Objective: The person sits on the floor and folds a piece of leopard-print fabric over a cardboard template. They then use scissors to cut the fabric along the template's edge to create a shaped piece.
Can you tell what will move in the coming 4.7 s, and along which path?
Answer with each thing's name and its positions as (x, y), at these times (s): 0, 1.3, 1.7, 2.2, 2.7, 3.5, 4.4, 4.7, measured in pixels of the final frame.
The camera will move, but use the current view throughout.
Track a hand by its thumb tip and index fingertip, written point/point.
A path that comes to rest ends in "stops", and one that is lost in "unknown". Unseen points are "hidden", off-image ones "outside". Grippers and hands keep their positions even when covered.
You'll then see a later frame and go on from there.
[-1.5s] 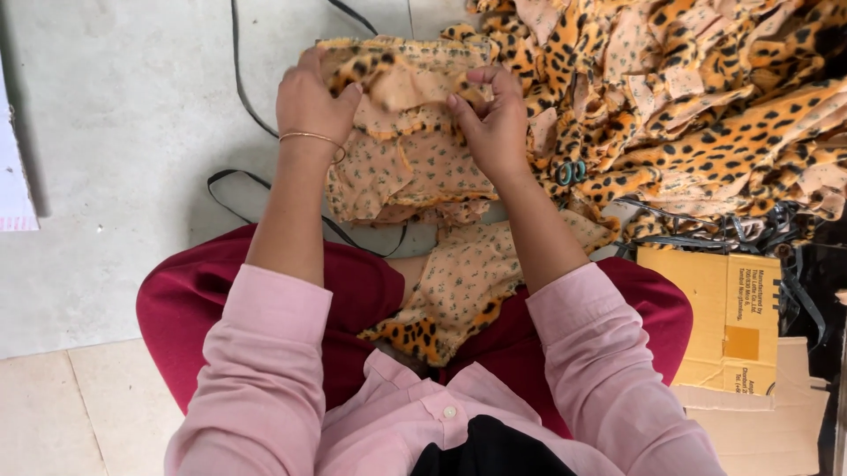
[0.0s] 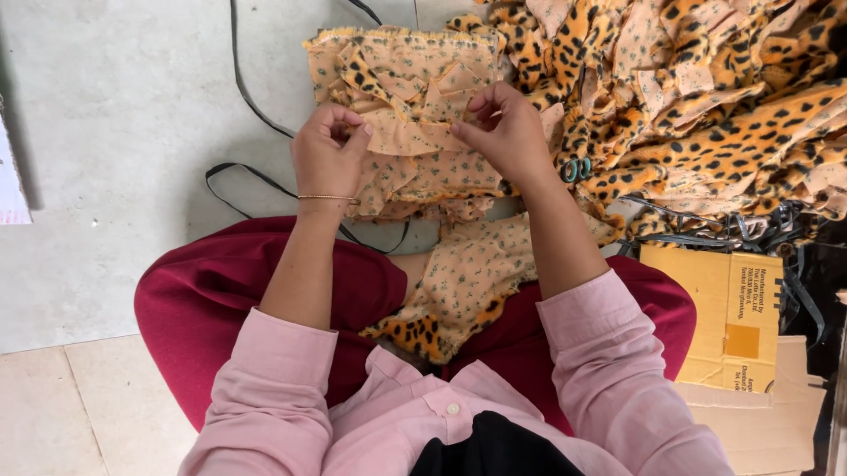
long leopard-print fabric scrap: (410, 135) (414, 137) (419, 144) (429, 141) hidden hidden hidden hidden
short curved leopard-print fabric strip: (551, 123) (551, 123) (551, 123) (551, 123) (549, 123) (530, 102) (426, 110) (423, 84)
left hand: (367, 126)/(362, 128) (376, 117)/(401, 85) (382, 119)/(389, 84) (451, 135)/(434, 81) (454, 154)/(430, 82) (458, 162)/(427, 92) (390, 107)/(387, 93) (383, 76)/(383, 86)
right hand: (454, 126)/(475, 116) (457, 173)/(443, 162) (470, 158)/(472, 146) (472, 153)/(484, 147) (557, 111)/(563, 95) (545, 90)/(559, 73) (475, 105)/(489, 101) (476, 80)/(468, 76)

